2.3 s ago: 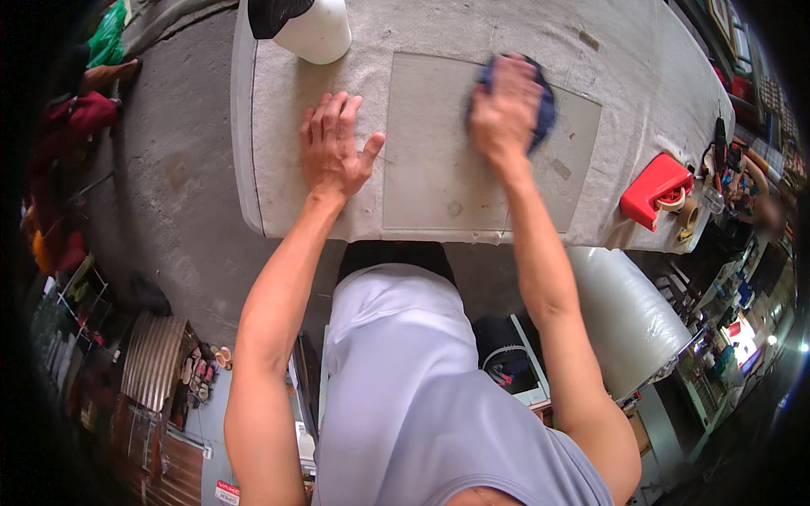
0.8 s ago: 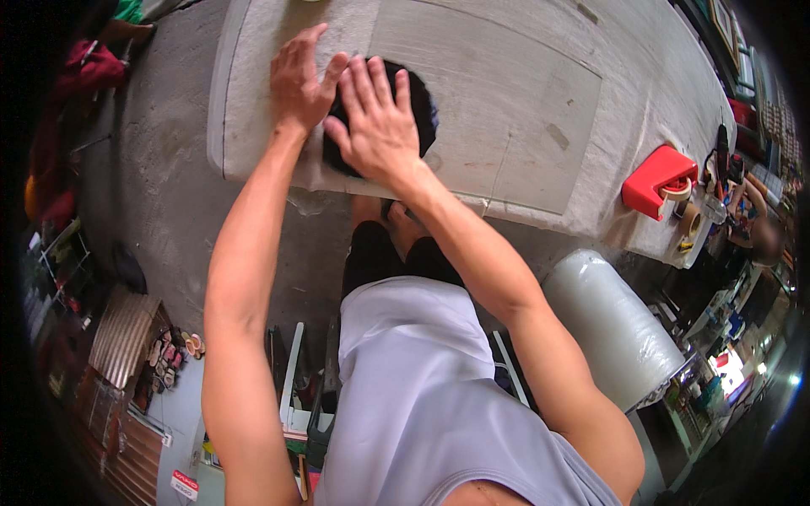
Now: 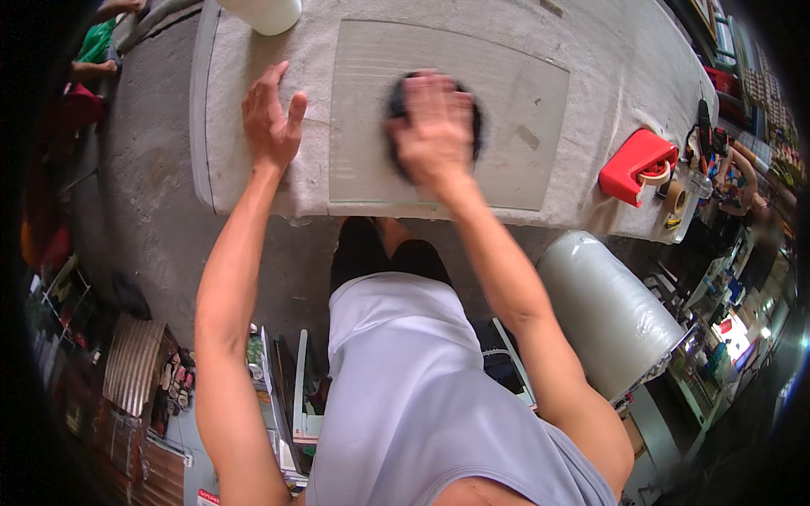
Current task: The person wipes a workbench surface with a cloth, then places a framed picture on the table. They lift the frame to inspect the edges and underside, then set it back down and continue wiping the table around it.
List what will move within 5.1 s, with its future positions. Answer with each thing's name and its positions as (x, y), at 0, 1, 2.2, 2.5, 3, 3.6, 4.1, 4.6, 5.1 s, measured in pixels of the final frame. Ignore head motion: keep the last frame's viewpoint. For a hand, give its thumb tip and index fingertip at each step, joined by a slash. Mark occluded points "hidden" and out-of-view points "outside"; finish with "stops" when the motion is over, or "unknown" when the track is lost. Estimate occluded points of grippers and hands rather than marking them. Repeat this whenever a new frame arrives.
dark navy wiping cloth: (434, 126) (508, 85) (534, 184) (551, 135) (522, 207) (525, 114) (535, 168) (385, 79) (529, 190)
left hand: (307, 92)/(285, 63) (327, 107)/(299, 70) (314, 93)/(286, 58) (328, 102)/(298, 64) (331, 119)/(310, 74) (326, 155)/(296, 91) unknown
right hand: (396, 125)/(416, 78) (477, 63)/(504, 35) (518, 169)/(546, 144) (533, 113)/(563, 96) (506, 192)/(537, 169) (499, 95)/(529, 72) (518, 147)/(546, 125) (338, 79)/(355, 35) (510, 175)/(540, 152)

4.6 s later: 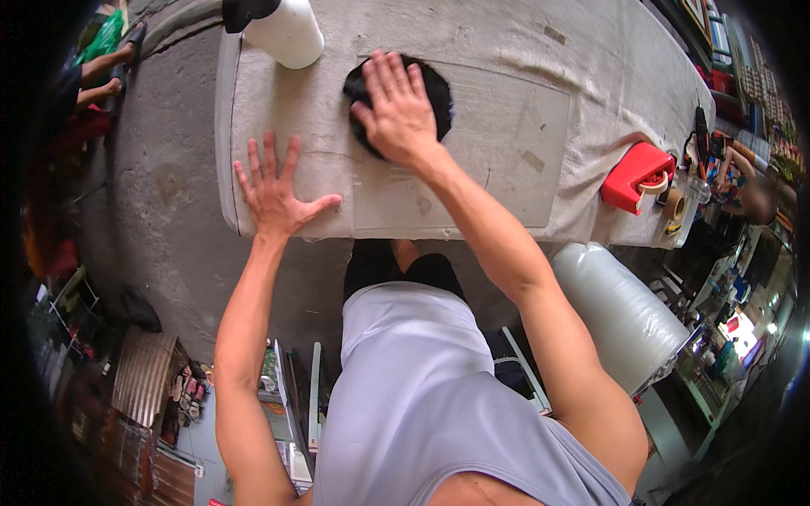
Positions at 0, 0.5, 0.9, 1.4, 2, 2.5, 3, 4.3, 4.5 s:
dark navy wiping cloth: (399, 106) (535, 205) (409, 185) (528, 136) (506, 106) (373, 247) (637, 219) stops
left hand: (336, 199)/(297, 136) (305, 170)/(288, 136) (311, 163)/(290, 128) (317, 169)/(294, 133) (324, 185)/(297, 142) (301, 180)/(285, 146) (504, 240)/(517, 206) (462, 201)/(457, 202) (422, 201)/(426, 202)
right hand: (355, 108)/(370, 65) (517, 192)/(544, 169) (370, 192)/(385, 151) (506, 113)/(535, 95) (482, 80)/(511, 59) (341, 275)/(331, 250) (626, 215)/(646, 208) (499, 212)/(490, 214) (492, 224)/(489, 221)

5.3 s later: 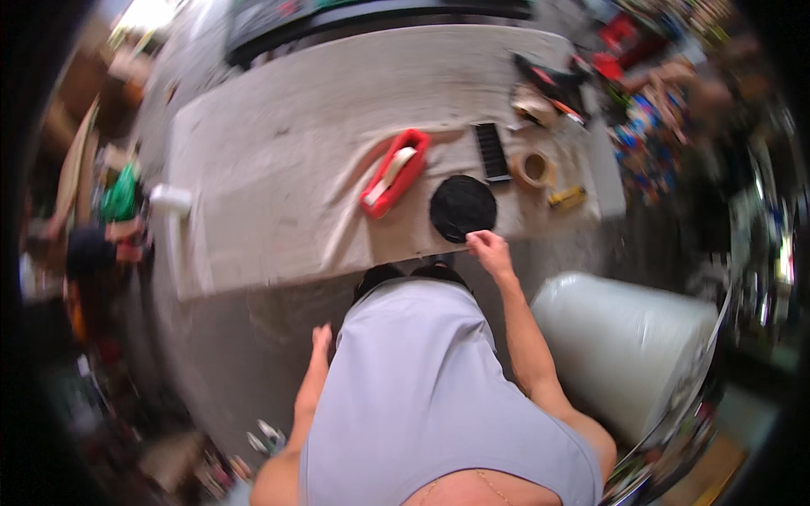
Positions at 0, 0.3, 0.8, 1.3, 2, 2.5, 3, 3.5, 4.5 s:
left hand: (333, 324)/(326, 326) (335, 302)/(330, 299) (210, 280)/(204, 275) (224, 295)/(201, 274) (218, 289)/(198, 273) (209, 286)/(191, 271) stops
right hand: (469, 236)/(469, 238) (409, 251)/(409, 257) (326, 274)/(331, 243) (331, 276)/(346, 242) (336, 268)/(353, 237) (337, 263)/(350, 242) (333, 258)/(342, 245) stops

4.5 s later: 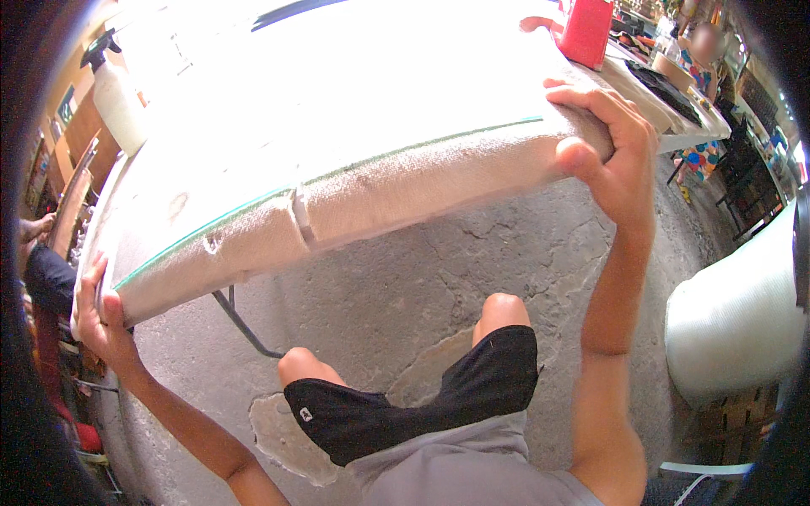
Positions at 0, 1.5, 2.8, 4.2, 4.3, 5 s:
dark navy wiping cloth: (663, 92) (571, 296) (367, 43) (460, 196) (482, 234) (418, 24)
left hand: (112, 296)/(98, 260) (459, 400)/(443, 356) (281, 289)/(189, 236) (213, 283)/(137, 253) (211, 289)/(135, 257) (160, 294)/(141, 266)
right hand: (541, 142)/(561, 100) (583, 313)/(571, 293) (373, 24)/(354, 23) (489, 149)/(415, 142) (522, 186)/(437, 183) (392, 18)/(397, 6)

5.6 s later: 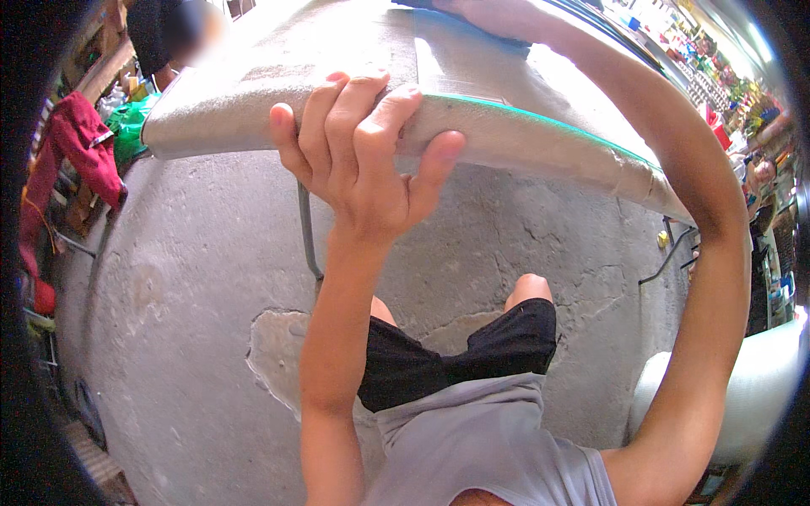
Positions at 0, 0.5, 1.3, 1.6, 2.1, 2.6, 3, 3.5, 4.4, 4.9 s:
dark navy wiping cloth: (456, 13) (423, 235) outside (513, 22) (600, 65) (636, 118) (714, 178) (611, 84) (622, 94) (374, 83)
left hand: (464, 145)/(406, 105) (447, 163)/(330, 130) (450, 158)/(386, 113) (442, 162)/(373, 113) (393, 146)/(334, 107) (382, 137)/(323, 98) (389, 136)/(330, 92) (390, 118)/(339, 77) (414, 144)/(351, 99) (436, 146)/(363, 94)
right hand: (437, 6)/(427, 3) (510, 209)/(456, 176) (488, 9)/outside (538, 22)/(523, 8) (615, 61)/(603, 47) (655, 121)/(641, 104) (724, 175)/(712, 155) (589, 75)/(579, 59) (613, 78)/(611, 88) (402, 50)/(412, 34)

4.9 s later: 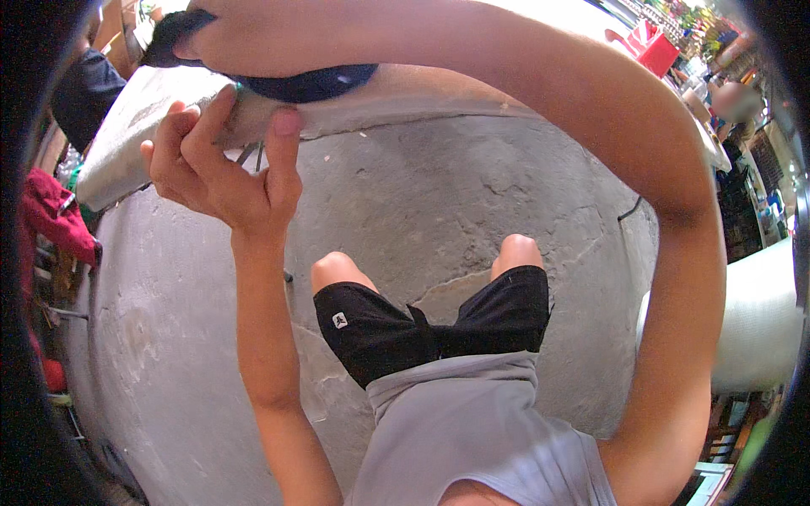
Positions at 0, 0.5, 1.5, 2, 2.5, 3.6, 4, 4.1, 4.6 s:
dark navy wiping cloth: (278, 70) (581, 25) (558, 11) outside (317, 368) (704, 98) stops
left hand: (331, 113)/(254, 84) (349, 118)/(272, 93) (349, 116)/(275, 87) (367, 112)/(290, 85) (319, 118)/(177, 152) (259, 413)/(250, 399) (101, 308)/(104, 325) (82, 285)/(84, 301) (155, 90)/(154, 100)
right hand: (291, 32)/(307, 14) (562, 15)/(568, 12) outside outside (393, 335)/(388, 291) (633, 48)/(602, 20) unknown

